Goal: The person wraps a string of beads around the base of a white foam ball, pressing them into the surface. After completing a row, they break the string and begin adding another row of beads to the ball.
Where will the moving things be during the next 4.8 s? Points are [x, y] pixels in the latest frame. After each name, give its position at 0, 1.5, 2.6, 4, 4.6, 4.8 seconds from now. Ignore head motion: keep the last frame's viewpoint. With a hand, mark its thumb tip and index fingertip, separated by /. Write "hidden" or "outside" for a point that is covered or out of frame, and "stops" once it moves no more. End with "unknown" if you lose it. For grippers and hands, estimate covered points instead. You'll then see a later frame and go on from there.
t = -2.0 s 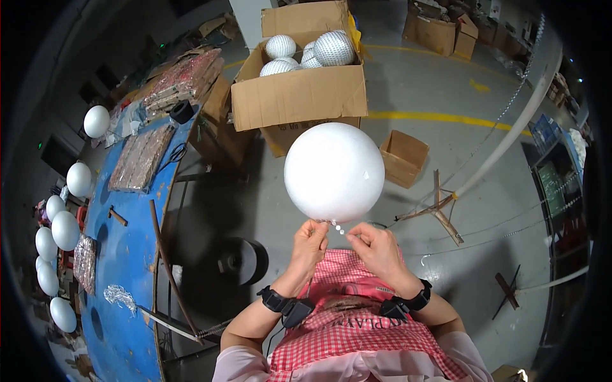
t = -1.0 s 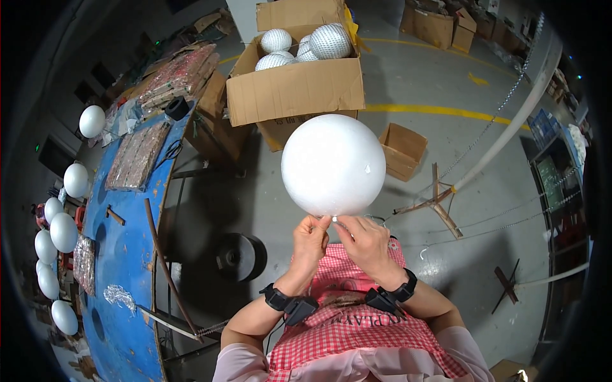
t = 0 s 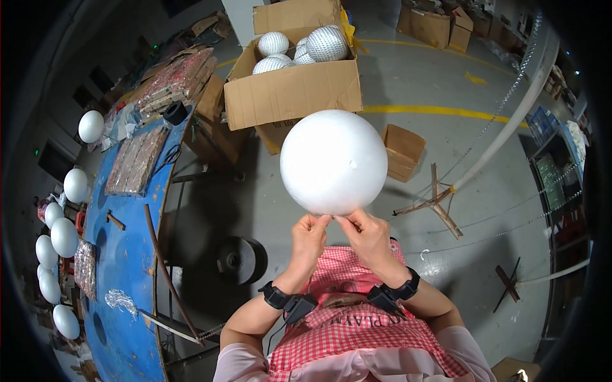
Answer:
white foam ball on a stick: [334, 162] [328, 151] [315, 150] [305, 145] [318, 143] [314, 143]
string of silver beads: [333, 217] [335, 211] [341, 210] [322, 219] [327, 202] [326, 201]
left hand: [324, 213]/[322, 226] [324, 206]/[321, 221] [310, 194]/[316, 211] [299, 196]/[305, 209] [316, 197]/[313, 213] [317, 198]/[312, 215]
right hand: [341, 221]/[351, 224] [341, 216]/[344, 214] [349, 222]/[351, 223] [336, 236]/[337, 241] [335, 217]/[337, 206] [336, 214]/[333, 204]

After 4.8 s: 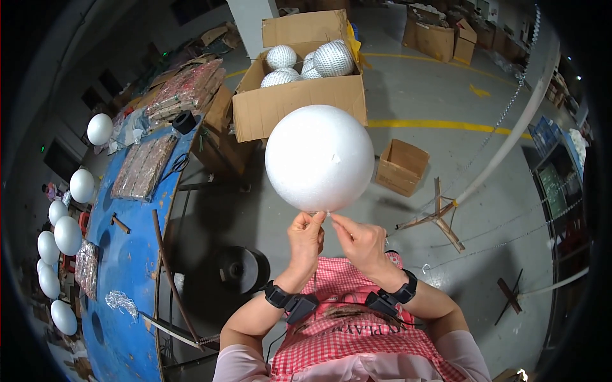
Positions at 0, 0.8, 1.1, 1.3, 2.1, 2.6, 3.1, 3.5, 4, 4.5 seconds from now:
white foam ball on a stick: [319, 159] [323, 156] [323, 160] [322, 158] [329, 155] [337, 147] [319, 148] [322, 157] [337, 164] [325, 166]
string of silver beads: [329, 214] [330, 214] [330, 215] [329, 218] [336, 209] [335, 201] [342, 211] [343, 210] [351, 214] [357, 222]
left hand: [320, 210]/[316, 226] [321, 209]/[322, 225] [323, 211]/[322, 227] [322, 212]/[319, 228] [327, 208]/[329, 222] [329, 204]/[333, 213] [307, 196]/[316, 213] [311, 203]/[317, 220] [320, 211]/[325, 227] [318, 211]/[321, 227]
right hand: [338, 226]/[335, 217] [337, 221]/[336, 215] [338, 225]/[337, 216] [339, 222]/[334, 219] [344, 210]/[345, 217] [342, 202]/[350, 214] [359, 227]/[359, 233] [371, 213]/[369, 213] [369, 217]/[367, 227] [373, 215]/[372, 219]

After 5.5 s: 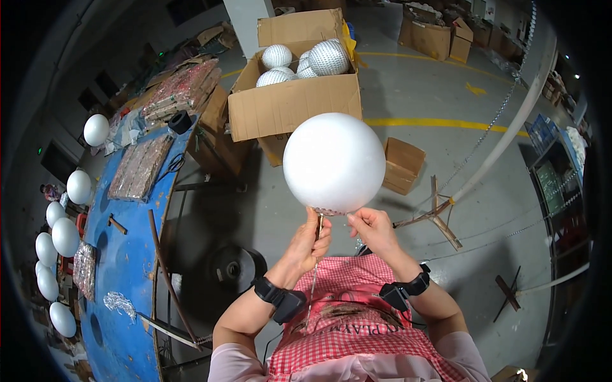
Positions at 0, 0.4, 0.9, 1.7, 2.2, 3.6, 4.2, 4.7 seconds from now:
white foam ball on a stick: [335, 163] [342, 167] [341, 172] [329, 171] [334, 171] [333, 176] [329, 181] [326, 183]
string of silver beads: [340, 214] [338, 218] [339, 229] [337, 218] [337, 220] [338, 222] [338, 224] [341, 228]
left hand: [307, 207]/[329, 225] [318, 211]/[331, 224] [322, 214]/[321, 227] [305, 213]/[320, 228] [306, 215]/[324, 227] [310, 216]/[328, 233] [320, 219]/[327, 233] [313, 220]/[323, 236]
right hand: [350, 219]/[351, 228] [349, 221]/[353, 223] [345, 238]/[357, 243] [350, 224]/[357, 228] [349, 222]/[353, 224] [351, 225]/[356, 228] [347, 230]/[355, 236] [356, 230]/[360, 223]

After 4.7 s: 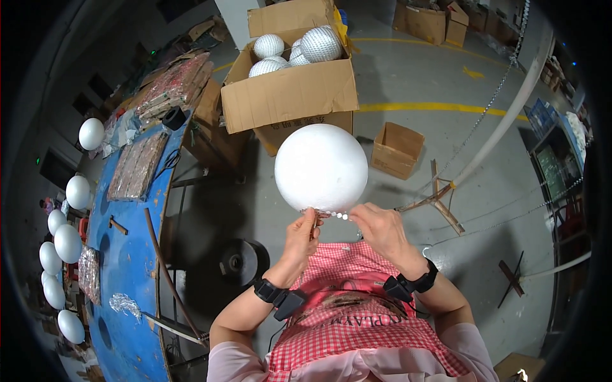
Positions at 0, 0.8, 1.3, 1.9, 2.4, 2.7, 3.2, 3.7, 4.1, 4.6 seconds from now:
white foam ball on a stick: [321, 170] [332, 171] [340, 175] [337, 173] [338, 172] [341, 171] [317, 164] [324, 167] [331, 156] [342, 157]
right hand: [354, 217]/[358, 210] [345, 216]/[351, 221] [351, 229]/[358, 231] [346, 223]/[351, 226] [347, 215]/[352, 218] [342, 216]/[353, 220] [351, 225]/[357, 225] [351, 213]/[356, 217] [348, 209]/[351, 215] [343, 213]/[353, 219]

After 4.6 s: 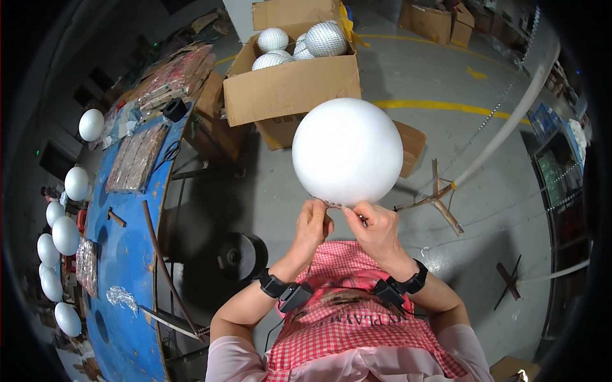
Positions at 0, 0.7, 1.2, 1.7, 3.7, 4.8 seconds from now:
white foam ball on a stick: [347, 153] [334, 160] [335, 162] [343, 162] [331, 170] [334, 171]
left hand: [318, 197]/[330, 211] [314, 198]/[319, 211] [306, 200]/[320, 218] [311, 202]/[333, 218] [314, 208]/[325, 227] [308, 204]/[328, 227]
right hand: [347, 211]/[357, 217] [357, 224]/[363, 228] [357, 213]/[362, 219] [351, 213]/[358, 218] [360, 219]/[362, 220] [359, 216]/[367, 221]

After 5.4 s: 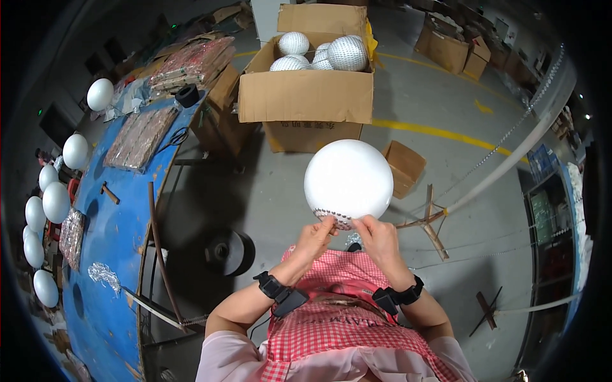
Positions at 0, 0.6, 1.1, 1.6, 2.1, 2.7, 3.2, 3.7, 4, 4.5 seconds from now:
white foam ball on a stick: [348, 184] [325, 185] [323, 184] [315, 183] [326, 187] [335, 188] [342, 182] [337, 177] [323, 175] [324, 179]
string of silver beads: [342, 219] [350, 225] [343, 231] [339, 231] [342, 225] [342, 225] [344, 221] [346, 227] [351, 225] [345, 223]
left hand: [323, 212]/[335, 236] [308, 209]/[317, 233] [305, 211]/[313, 235] [298, 212]/[308, 235] [299, 213]/[312, 238] [300, 215]/[316, 241] [306, 213]/[327, 237] [318, 206]/[320, 230] [305, 203]/[309, 226] [297, 205]/[306, 231]
right hand: [357, 224]/[362, 228] [373, 230]/[373, 232] [364, 246]/[369, 242] [367, 240]/[369, 237] [364, 233]/[366, 243] [359, 231]/[360, 241] [356, 228]/[354, 237] [357, 243]/[361, 244] [374, 234]/[376, 234] [369, 233]/[373, 235]

